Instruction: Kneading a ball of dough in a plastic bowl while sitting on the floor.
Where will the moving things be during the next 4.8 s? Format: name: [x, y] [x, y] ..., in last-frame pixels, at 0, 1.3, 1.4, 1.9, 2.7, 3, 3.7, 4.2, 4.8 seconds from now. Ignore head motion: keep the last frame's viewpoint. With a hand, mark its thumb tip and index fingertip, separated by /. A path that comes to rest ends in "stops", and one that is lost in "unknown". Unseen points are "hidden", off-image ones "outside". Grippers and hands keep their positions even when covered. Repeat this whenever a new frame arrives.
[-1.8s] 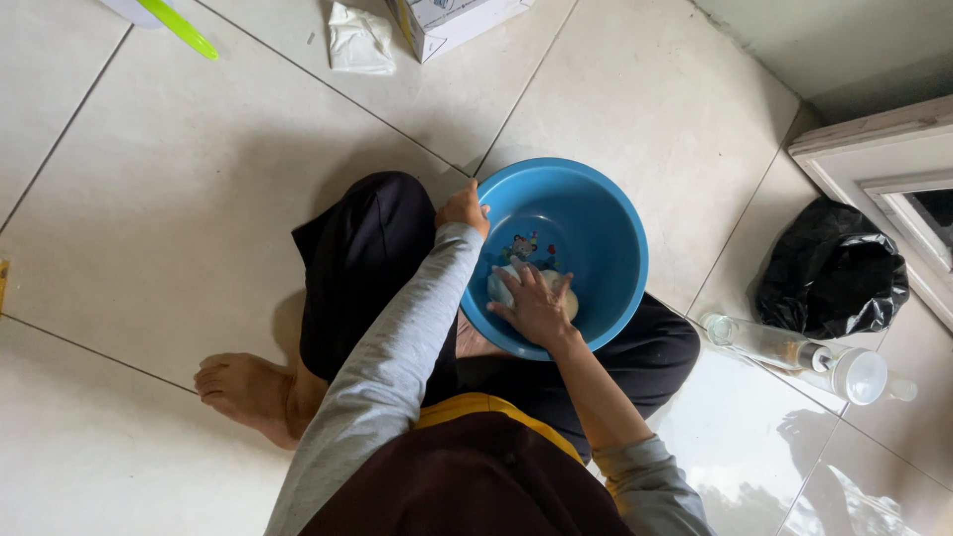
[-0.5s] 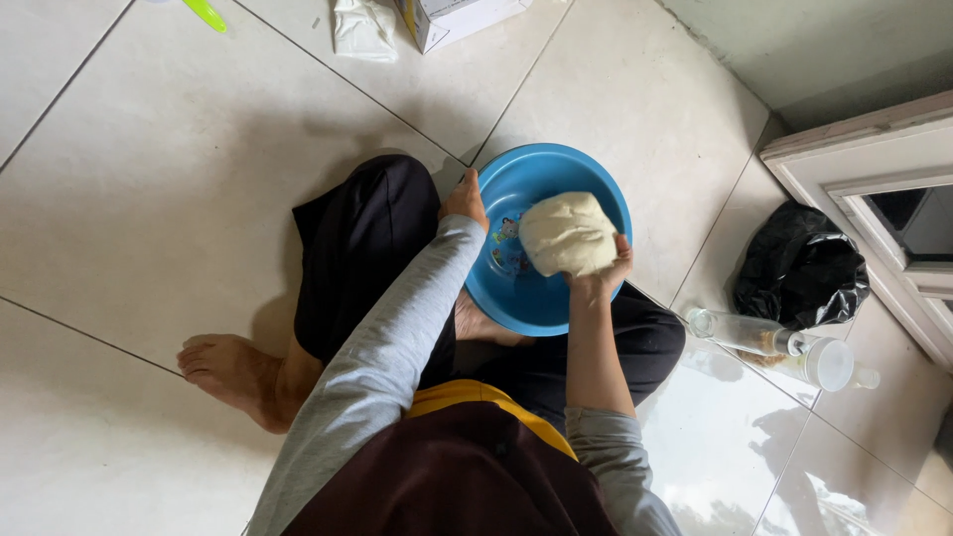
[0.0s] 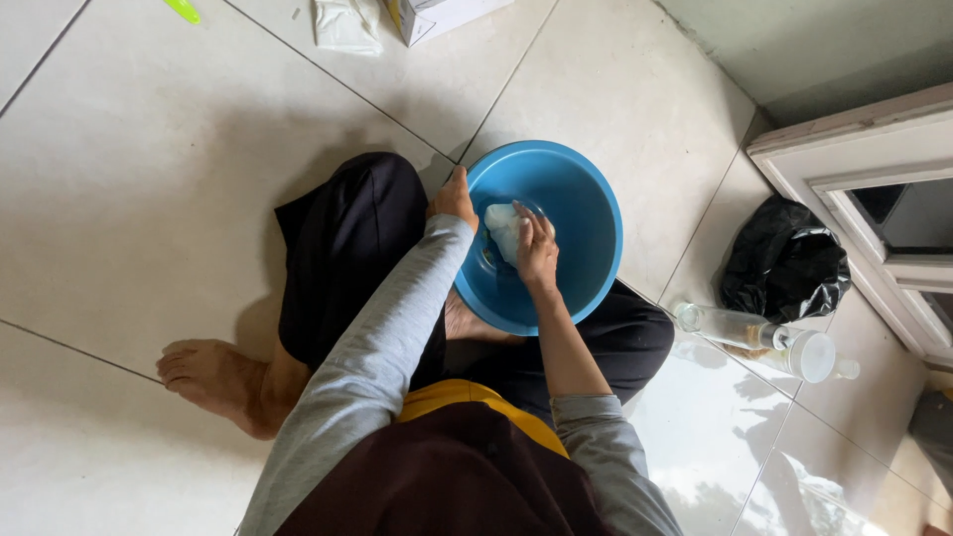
ball of white dough: [508, 234] [493, 255] [499, 262] [563, 228] [504, 239] [503, 248] [507, 262] [507, 248] [513, 251]
left hand: [468, 209]/[457, 169] [462, 199]/[456, 173] [465, 206]/[456, 175] [465, 207]/[456, 174] [462, 199]/[456, 171] [463, 197]/[456, 169] [475, 189]/[453, 168] [468, 195]/[461, 167] [466, 194]/[457, 167]
right hand: [526, 221]/[514, 202] [503, 272]/[518, 259] [520, 273]/[522, 262] [524, 256]/[550, 235] [513, 199]/[519, 178] [499, 243]/[502, 238] [506, 281]/[509, 277] [503, 238]/[503, 239] [515, 285]/[514, 268]

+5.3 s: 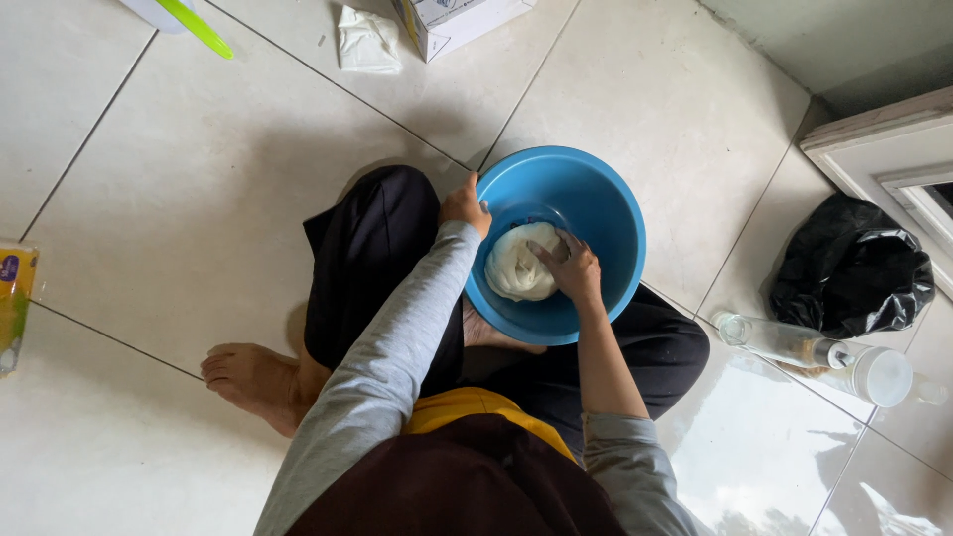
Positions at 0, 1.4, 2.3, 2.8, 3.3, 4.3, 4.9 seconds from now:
ball of white dough: [526, 262] [524, 250] [522, 262] [540, 282] [545, 291] [593, 246] [560, 250]
right hand: [532, 249]/[555, 231] [516, 248]/[518, 237] [497, 222]/[526, 216] [531, 289]/[540, 291] [532, 296]/[559, 271] [606, 255]/[632, 246] [544, 274]/[536, 262]

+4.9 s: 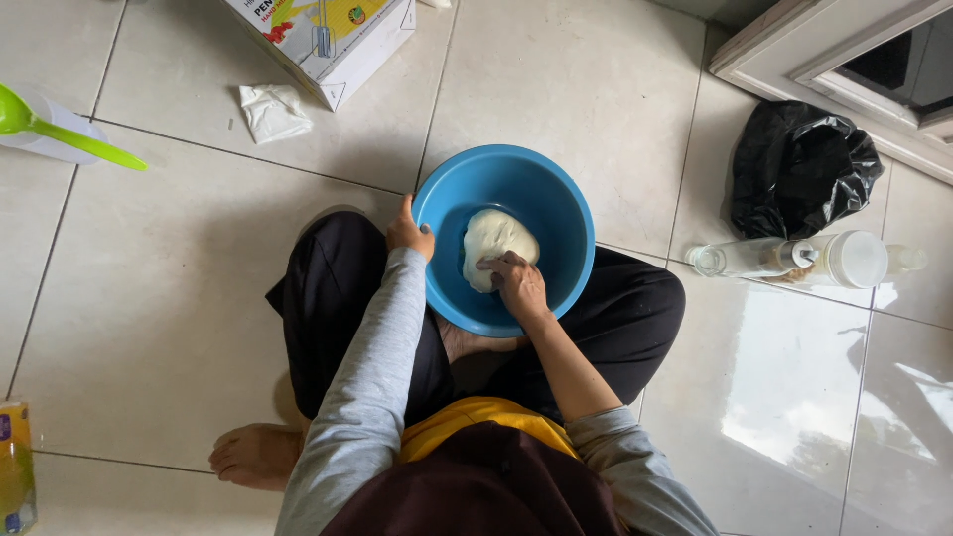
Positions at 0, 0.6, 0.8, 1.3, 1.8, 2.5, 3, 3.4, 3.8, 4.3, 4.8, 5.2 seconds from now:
ball of white dough: [499, 249] [493, 247] [493, 248] [479, 280] [487, 254] [481, 259] [480, 272] [480, 263] [479, 266] [477, 256] [481, 273] [481, 252]
right hand: [491, 275]/[479, 267] [504, 211]/[518, 194] [484, 209]/[502, 209] [465, 300]/[482, 292] [465, 224]/[479, 219] [461, 240]/[476, 227] [477, 289]/[475, 256] [457, 273]/[475, 226] [460, 280]/[468, 239] [462, 233]/[466, 207] [479, 301]/[474, 268] [465, 227]/[473, 199]

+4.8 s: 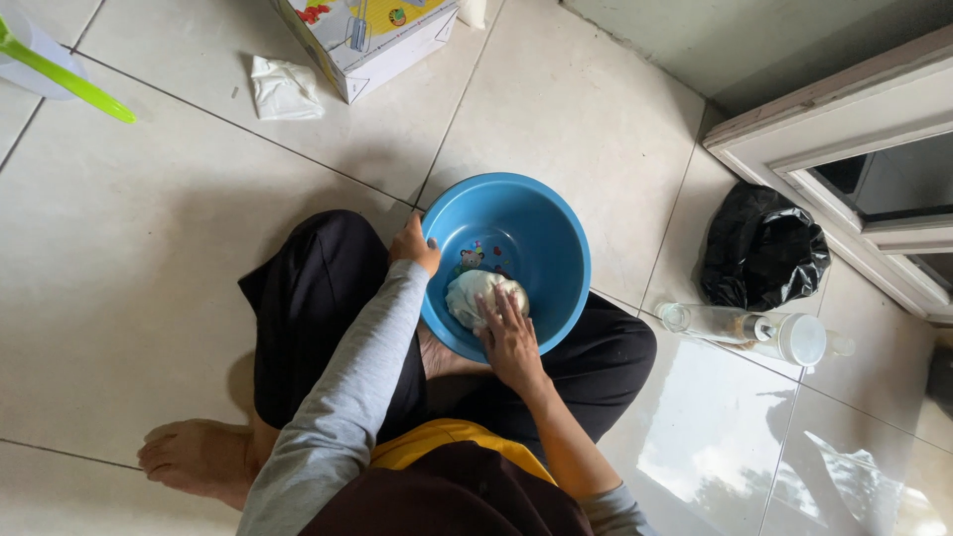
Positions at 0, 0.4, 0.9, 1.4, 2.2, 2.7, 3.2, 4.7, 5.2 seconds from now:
ball of white dough: [484, 301] [482, 277] [488, 295] [487, 267] [484, 274] [486, 303] [477, 297] [465, 259] [487, 282]
right hand: [478, 328]/[478, 294] [471, 249]/[483, 223] [472, 333]/[487, 302] [477, 239]/[493, 225] [470, 251]/[486, 224] [488, 303]/[498, 318] [441, 286]/[456, 254] [464, 229]/[470, 233] [506, 281]/[529, 261]

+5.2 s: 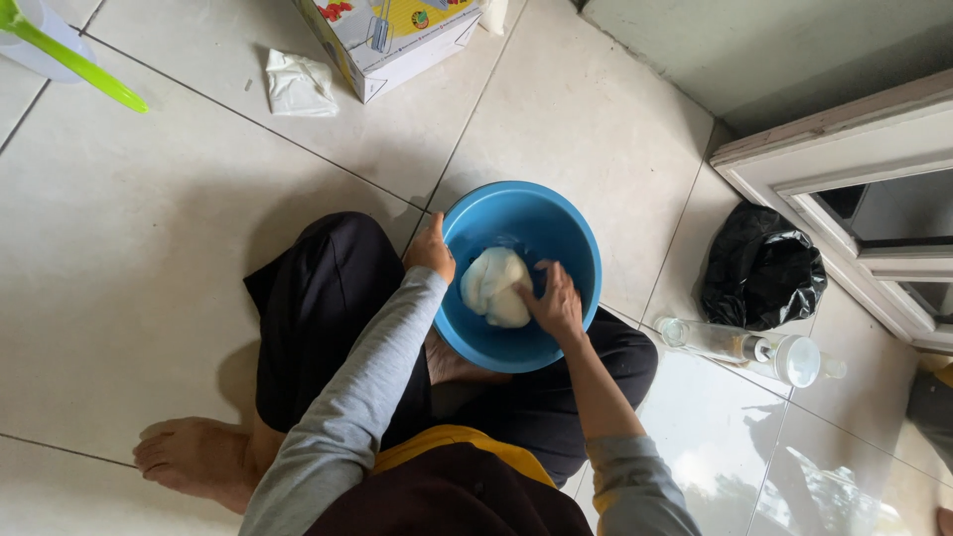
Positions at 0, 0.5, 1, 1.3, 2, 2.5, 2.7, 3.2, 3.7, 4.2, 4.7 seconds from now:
ball of white dough: [496, 286] [498, 270] [493, 263] [488, 316] [480, 308] [513, 282] [524, 274] [498, 277] [491, 247] [523, 264] [482, 283]
right hand: [515, 285]/[539, 267] [465, 310]/[459, 303] [484, 238]/[502, 222] [489, 335]/[509, 332] [478, 334]/[479, 305] [522, 272]/[530, 247] [544, 270]/[554, 243] [497, 311]/[519, 297] [463, 266]/[470, 237] [538, 263]/[550, 245] [474, 323]/[468, 319]

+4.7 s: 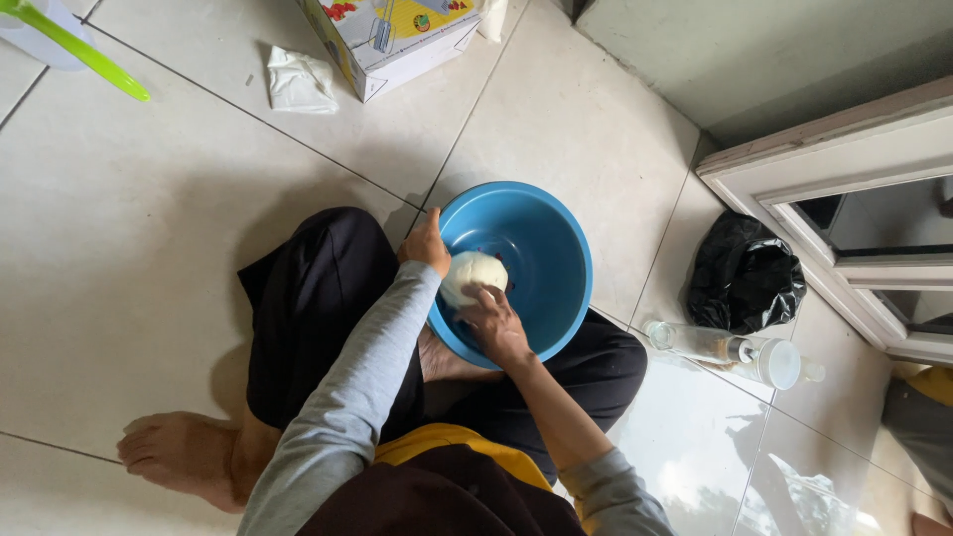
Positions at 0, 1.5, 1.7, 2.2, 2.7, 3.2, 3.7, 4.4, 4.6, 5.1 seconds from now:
ball of white dough: [474, 281] [468, 287] [492, 299] [493, 250] [514, 292] [477, 266] [515, 264] [506, 296] [499, 269] [485, 302]
right hand: [466, 321]/[459, 317] [448, 310]/[458, 284] [497, 318]/[519, 310] [457, 249]/[460, 244] [525, 291]/[547, 279] [442, 284]/[439, 276] [536, 262]/[548, 234] [511, 308]/[535, 315] [504, 241]/[528, 233] [484, 338]/[484, 324]

